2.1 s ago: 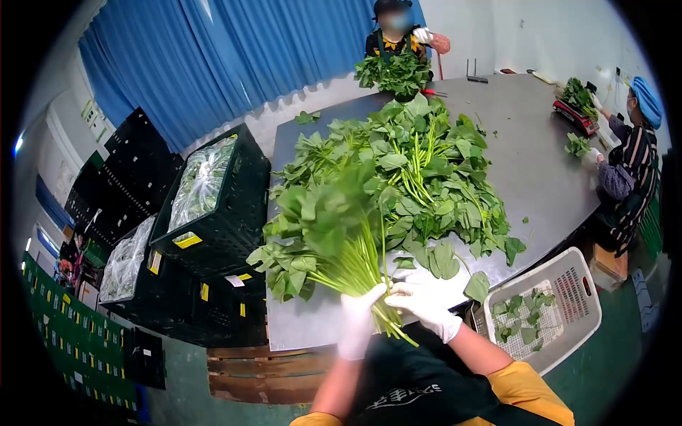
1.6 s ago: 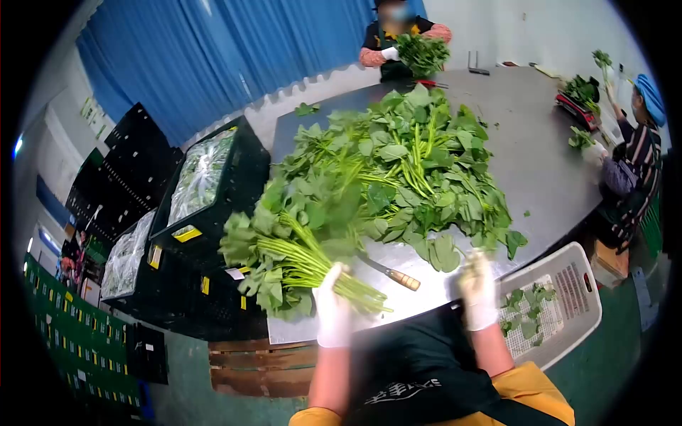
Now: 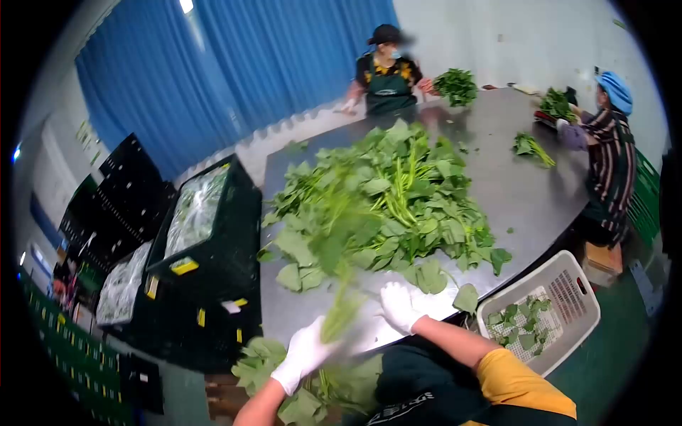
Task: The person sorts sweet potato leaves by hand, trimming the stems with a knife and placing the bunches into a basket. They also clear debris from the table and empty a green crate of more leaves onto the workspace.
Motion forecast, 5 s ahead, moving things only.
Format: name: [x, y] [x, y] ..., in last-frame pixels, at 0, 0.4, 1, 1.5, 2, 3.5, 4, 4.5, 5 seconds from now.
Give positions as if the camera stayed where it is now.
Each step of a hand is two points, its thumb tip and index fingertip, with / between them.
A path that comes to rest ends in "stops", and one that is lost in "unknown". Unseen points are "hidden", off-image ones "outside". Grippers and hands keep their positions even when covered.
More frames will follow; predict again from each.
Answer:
bunch of sweet potato leaves: [314, 373] [401, 352] [486, 339] [500, 344] [458, 363] [509, 171] [511, 180] stops
wooden-handled knife: hidden [487, 288] [532, 314] [536, 353] [497, 288] [396, 295] stops
bunch of sweet potato leaves: hidden hidden hidden hidden hidden hidden hidden [367, 234] [371, 251]
left hand: [342, 341]/[333, 322] [425, 315]/[424, 305] [519, 329]/[517, 317] [522, 313]/[523, 301] [490, 318]/[489, 314] [378, 336]/[367, 318] [370, 338]/[360, 321] [370, 339]/[360, 324] [366, 335]/[360, 323]
right hand: [377, 311]/[387, 299] [482, 293]/[476, 292] [529, 328]/[533, 325] [531, 352]/[535, 353] [499, 299]/[500, 296] [520, 204]/[527, 194] [493, 210]/[502, 188] [392, 249]/[392, 255] [409, 286]/[398, 296]

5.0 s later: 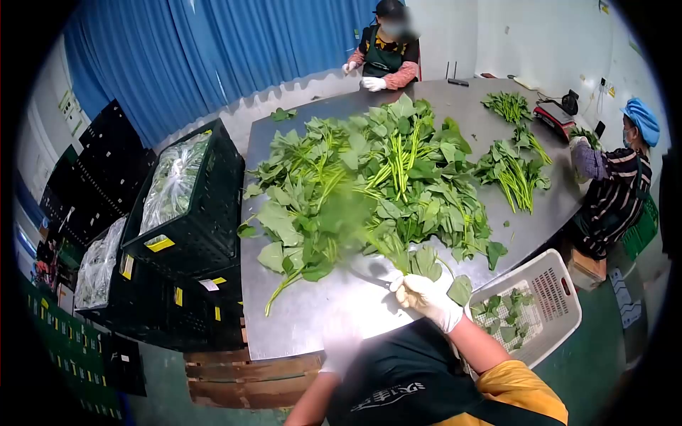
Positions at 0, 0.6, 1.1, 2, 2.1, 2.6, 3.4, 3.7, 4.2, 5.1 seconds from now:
bunch of sweet potato leaves: [368, 236] [340, 256] [334, 271] [297, 255] [291, 258] [308, 252] [325, 237] [359, 226] [313, 231] [273, 268]
left hand: [356, 325]/[350, 311] [371, 296]/[374, 292] [381, 297]/[379, 295] [289, 293]/[284, 292] [296, 295]/[292, 293] [352, 295]/[347, 291] [357, 277]/[354, 271] [395, 290]/[392, 281] [336, 275]/[337, 279] [304, 290]/[310, 283]
right hand: [407, 278]/[395, 287] [391, 310]/[383, 314] [398, 309]/[388, 308] [443, 302]/[433, 300] [409, 317]/[398, 317] [361, 309]/[354, 315] [470, 287]/[461, 286] [462, 280]/[451, 270] [459, 285]/[454, 277] [416, 188]/[409, 193]

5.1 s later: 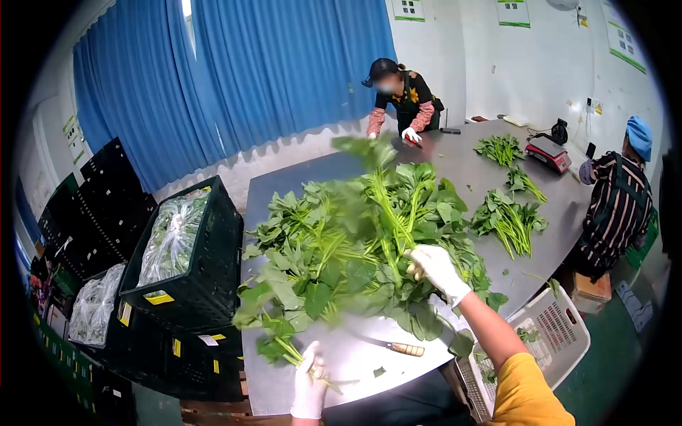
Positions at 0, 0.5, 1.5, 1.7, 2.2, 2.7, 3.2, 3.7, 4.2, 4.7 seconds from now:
bunch of sweet potato leaves: [275, 332] [281, 319] [281, 330] [268, 336] [280, 329] [314, 331] [331, 326] [338, 340] [274, 354] [281, 329]
left hand: [306, 353]/[312, 346] [338, 344]/[341, 332] [316, 344]/[318, 337] [305, 351]/[306, 345] [298, 349]/[310, 349] [343, 346]/[345, 338] [382, 349]/[376, 339] [386, 363]/[379, 357] [330, 360]/[322, 353] [322, 346]/[318, 342]
right hand: [414, 253]/[407, 259] [392, 327]/[382, 326] [395, 253]/[404, 250] [395, 243]/[401, 245] [399, 247]/[406, 249] [417, 317]/[413, 327] [407, 367]/[407, 369] [392, 372]/[387, 373] [492, 303]/[480, 296] [403, 246]/[409, 250]

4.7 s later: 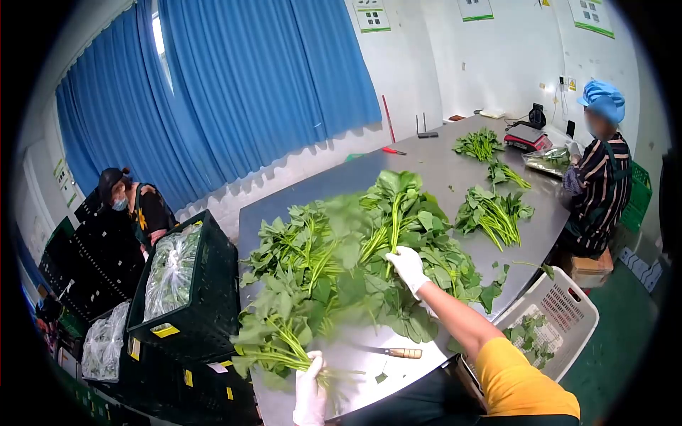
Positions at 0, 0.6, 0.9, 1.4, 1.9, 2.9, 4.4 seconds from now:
bunch of sweet potato leaves: [279, 346] [321, 327] [289, 331] [277, 343] [298, 345] [260, 354] [313, 339]
left hand: [319, 358]/[315, 355] [369, 346]/[367, 343] [344, 346]/[342, 340] [320, 360]/[319, 349] [346, 354]/[342, 342] [296, 355]/[295, 351] [350, 358]/[352, 348]
right hand: [386, 255]/[393, 258] [392, 359]/[390, 358] [473, 304]/[464, 296] [371, 323]/[383, 321] [381, 349]/[379, 354] [418, 288]/[408, 280] [372, 364]/[367, 368]

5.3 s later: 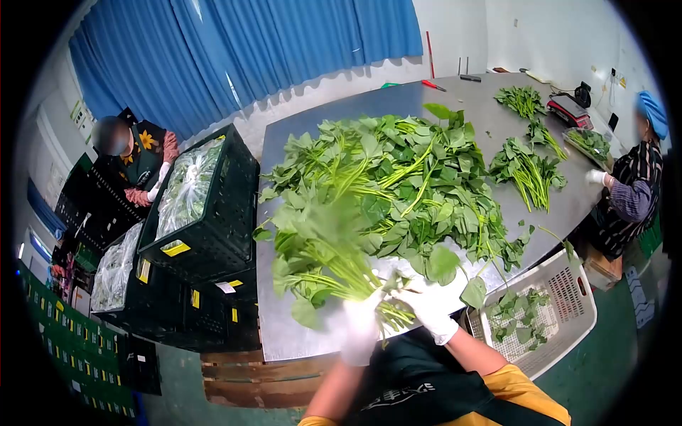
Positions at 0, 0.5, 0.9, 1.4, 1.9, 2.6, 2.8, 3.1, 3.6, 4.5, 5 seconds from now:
bunch of sweet potato leaves: [328, 266] [307, 266] [307, 269] [329, 249] [337, 254] [300, 257] [296, 261] [300, 260] [308, 265] [276, 279] [304, 276]
left hand: [382, 296]/[376, 280] [344, 282]/[339, 283] [345, 287]/[341, 282] [380, 284]/[379, 275] [391, 289]/[384, 280] [343, 287]/[339, 274] [336, 290]/[333, 273] [345, 293]/[348, 281] [358, 303]/[355, 291] [317, 301]/[313, 299] [342, 291]/[339, 290]
right hand: [397, 295]/[393, 295] [409, 208]/[420, 213] [415, 228]/[410, 230] [394, 305]/[393, 307] [405, 303]/[402, 295] [404, 186]/[406, 171] [409, 171]/[411, 173] [401, 188]/[399, 184] [408, 284]/[405, 289] [421, 162]/[421, 163] [429, 190]/[403, 180]

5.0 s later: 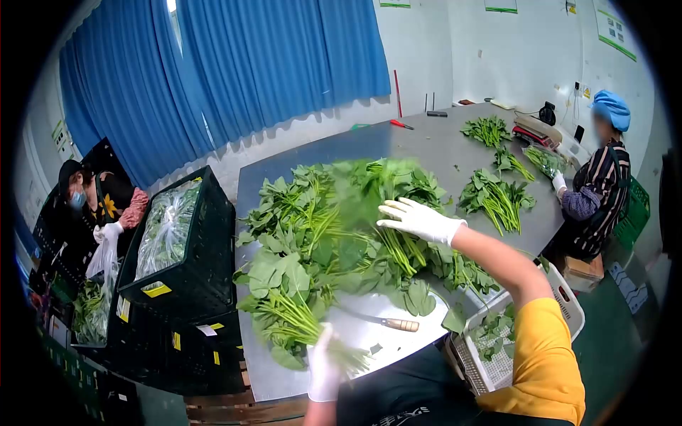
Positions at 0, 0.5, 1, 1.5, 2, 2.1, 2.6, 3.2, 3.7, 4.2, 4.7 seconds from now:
bunch of sweet potato leaves: [290, 317] [305, 326] [305, 326] [323, 292] [317, 307] [326, 303] [301, 308] [297, 306] [297, 307] [306, 309] [300, 300]
left hand: [328, 329]/[325, 328] [338, 338]/[335, 335] [341, 333]/[339, 331] [375, 323]/[372, 312] [371, 324]/[366, 319] [389, 326]/[382, 321] [352, 334]/[354, 327] [345, 328]/[337, 323] [349, 327]/[343, 324] [367, 322]/[358, 313] [354, 335]/[350, 320]
right hand: [403, 228]/[379, 221] [406, 271]/[416, 274] [420, 274]/[411, 274] [396, 336]/[387, 338] [452, 297]/[440, 280] [406, 339]/[400, 331] [500, 279]/[489, 263] [417, 274]/[421, 268] [421, 279]/[411, 274] [393, 330]/[390, 323] [457, 309]/[450, 305]

